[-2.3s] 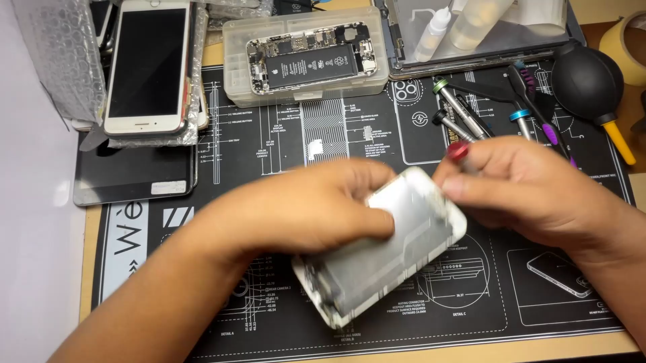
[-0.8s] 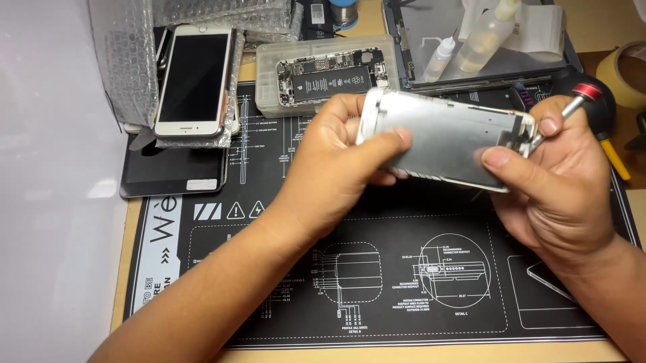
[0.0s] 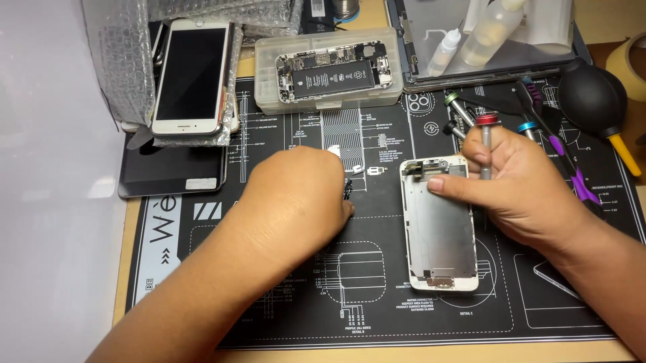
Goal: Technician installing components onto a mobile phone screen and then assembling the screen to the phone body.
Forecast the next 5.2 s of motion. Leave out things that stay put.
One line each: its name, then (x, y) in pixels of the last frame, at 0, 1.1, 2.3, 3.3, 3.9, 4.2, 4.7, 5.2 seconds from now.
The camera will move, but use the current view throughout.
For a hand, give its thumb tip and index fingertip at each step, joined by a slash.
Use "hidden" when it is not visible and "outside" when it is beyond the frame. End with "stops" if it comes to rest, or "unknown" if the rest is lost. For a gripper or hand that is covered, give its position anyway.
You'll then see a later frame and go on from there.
front camera flex cable: (347, 189) (417, 163) (435, 159) stops
left hand: (347, 206)/(320, 203) (401, 173)/(394, 170) (416, 165)/(427, 157) (426, 166)/(422, 161) (426, 166)/(425, 159) (425, 163)/(422, 158) stops
right hand: (434, 189)/(486, 162) (430, 179)/(484, 167) (446, 165)/(482, 162) (440, 170)/(484, 164) stops

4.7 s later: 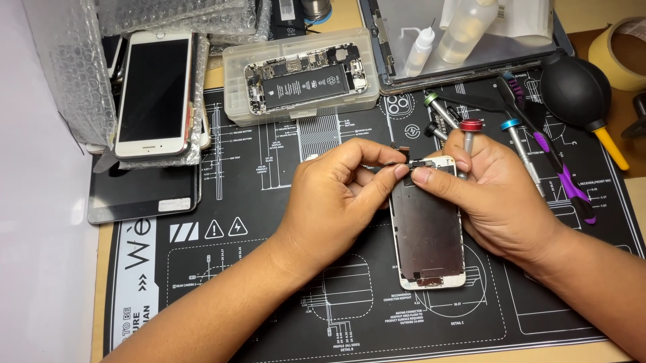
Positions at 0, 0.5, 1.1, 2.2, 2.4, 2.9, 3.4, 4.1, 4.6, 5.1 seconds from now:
white phone screen assembly: (427, 224) (426, 224) (425, 224) (421, 224) (421, 225) (423, 223) (419, 229) (418, 230) (415, 227) (411, 227)
front camera flex cable: (409, 164) (412, 165) (412, 165) (411, 168) (413, 169) (431, 190) (412, 168) stops
left hand: (402, 172)/(400, 164) (402, 171)/(401, 167) (405, 173)/(402, 171) (399, 179)/(388, 178) (400, 180)/(393, 184) (415, 197)/(410, 198) (398, 174)/(391, 178) (397, 175)/(391, 178) (399, 176)/(391, 176) (396, 174)/(390, 172)
right hand: (419, 174)/(466, 170) (420, 177)/(463, 166) (420, 176)/(463, 166) (424, 171)/(464, 164) (424, 170)/(464, 165) (428, 164)/(468, 159) (418, 179)/(461, 170) stops

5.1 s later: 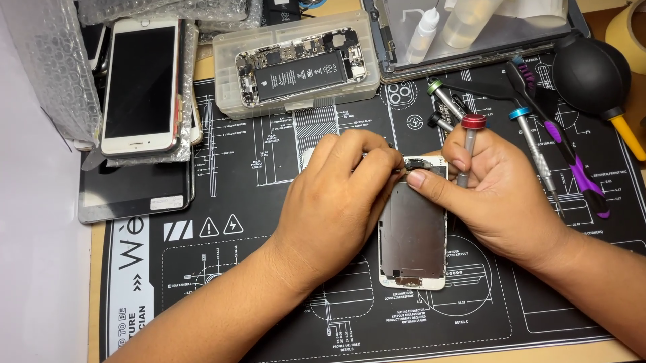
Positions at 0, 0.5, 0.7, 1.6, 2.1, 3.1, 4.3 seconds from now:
white phone screen assembly: (413, 224) (412, 225) (416, 224) (417, 225) (419, 226) (423, 235) (424, 234)
front camera flex cable: (410, 165) (409, 165) (412, 166) (414, 167) (417, 170) (421, 179) (420, 180)
left hand: (397, 169)/(390, 167) (396, 167)/(387, 168) (396, 169)/(388, 170) (395, 172)/(390, 175) (396, 174)/(393, 175) (402, 184)/(396, 188) (399, 184)/(397, 190)

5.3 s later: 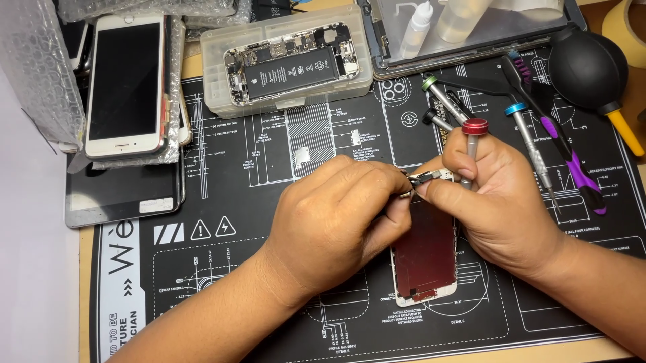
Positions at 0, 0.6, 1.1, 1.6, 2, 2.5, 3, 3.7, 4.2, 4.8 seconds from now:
red-capped screwdriver: (469, 159) (466, 159) (467, 159) (466, 160) (465, 159) (468, 159) (475, 164) (488, 168) (485, 167) (482, 167)
front camera flex cable: (418, 179) (415, 177) (415, 174) (415, 174) (414, 176) (414, 177) (417, 184) (422, 192) stops
left hand: (401, 188)/(397, 193) (394, 186)/(390, 192) (397, 186)/(392, 189) (395, 186)/(391, 189) (396, 188)/(393, 194) (396, 188)/(392, 193) (404, 196)/(399, 194) (407, 196)/(408, 195) (410, 197)/(412, 196) (405, 193)/(403, 201)
right hand: (422, 186)/(467, 177) (418, 184)/(463, 176) (419, 180)/(465, 177) (416, 183)/(464, 178) (415, 185)/(464, 177) (415, 186)/(466, 178) (421, 191)/(475, 184) (432, 194)/(484, 192) (431, 193)/(481, 189) (427, 187)/(477, 187)

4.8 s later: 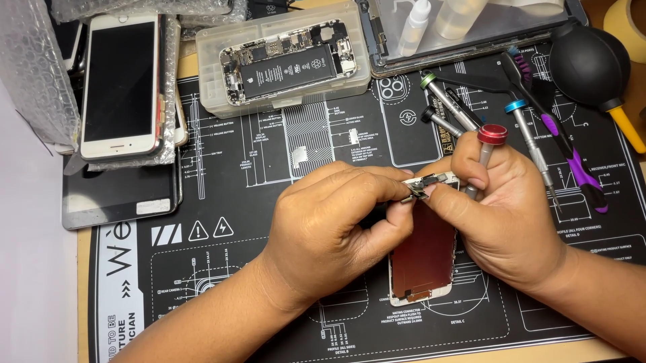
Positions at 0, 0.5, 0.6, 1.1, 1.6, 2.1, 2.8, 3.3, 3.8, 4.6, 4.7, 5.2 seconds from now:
white phone screen assembly: (422, 240) (426, 236) (426, 235) (417, 226) (421, 232) (450, 220) (448, 208) (436, 225) (432, 237) (432, 241) (432, 241) (420, 236)
red-capped screwdriver: (481, 165) (486, 163) (484, 163) (488, 167) (499, 174) (549, 151) (545, 150) (499, 160) (467, 169) (454, 171) (454, 170) (455, 160)
front camera flex cable: (419, 189) (419, 188) (417, 188) (410, 176) (415, 190) (460, 174) (455, 167) (421, 192) (399, 206) (399, 203) (400, 203) (391, 189)
small black earpiece speaker: hidden hidden hidden hidden hidden hidden hidden hidden (402, 174) (404, 189) (405, 189) (401, 180)
left hand: (403, 192)/(401, 201) (403, 200)/(403, 180) (406, 205)/(397, 173) (392, 188)/(396, 167) (398, 201)/(403, 172) (339, 167)/(347, 135) (321, 173)/(313, 185) (360, 173)/(347, 177) (397, 178)/(401, 174) (388, 187)/(405, 185) (386, 189)/(405, 187) (404, 210)/(399, 176)
right hand: (426, 186)/(476, 186) (432, 187)/(478, 184) (428, 182)/(474, 185) (431, 179)/(478, 193) (441, 180)/(487, 202) (479, 159)/(527, 182) (477, 156)/(523, 178) (444, 172)/(485, 186) (422, 187)/(459, 196) (419, 186)/(450, 194) (417, 186)/(449, 194) (417, 174)/(450, 181)

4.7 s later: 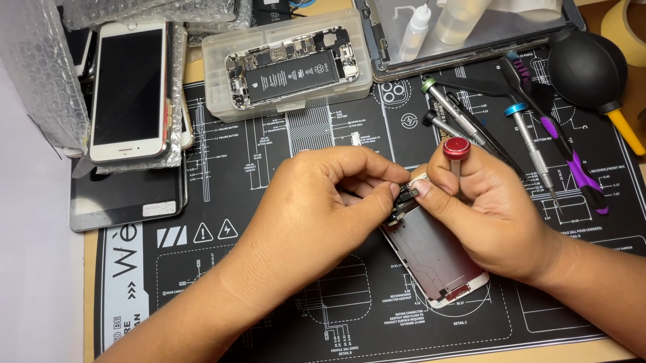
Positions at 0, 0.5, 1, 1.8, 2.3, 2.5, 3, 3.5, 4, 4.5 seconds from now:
white phone screen assembly: (434, 242) (422, 237) (418, 237) (435, 216) (438, 219) (441, 219) (438, 224) (432, 236) stops
red-capped screwdriver: (455, 172) (456, 163) (455, 161) (508, 141) (499, 141) (504, 143) (488, 149) (467, 162) (462, 163) (461, 164)
front camera flex cable: (402, 205) (394, 191) (396, 183) (429, 161) (426, 165) (430, 167) (417, 178) hidden hidden hidden
small metal bracket: (349, 175) (349, 175) (349, 175) (349, 175) (349, 175) (349, 175) (385, 173) (425, 171) (414, 178) (416, 179)
small black earpiece speaker: (407, 191) (403, 182) (402, 178) hidden hidden hidden hidden hidden hidden hidden
left hand: (389, 191)/(407, 189) (406, 211)/(401, 178) (394, 191)/(393, 181) (359, 115)/(351, 106) (334, 129)/(343, 134) (301, 144)/(316, 142) (345, 172)/(336, 177) (408, 188)/(418, 174) (405, 196)/(415, 184) (395, 201)/(416, 187)
right hand: (419, 188)/(451, 196) (419, 176)/(451, 183) (417, 174)/(452, 180) (458, 153)/(494, 168) (453, 150)/(489, 170) (457, 154)/(494, 175) (446, 162)/(482, 182) (426, 174)/(462, 188) (425, 177)/(456, 189) (430, 180)/(452, 186)

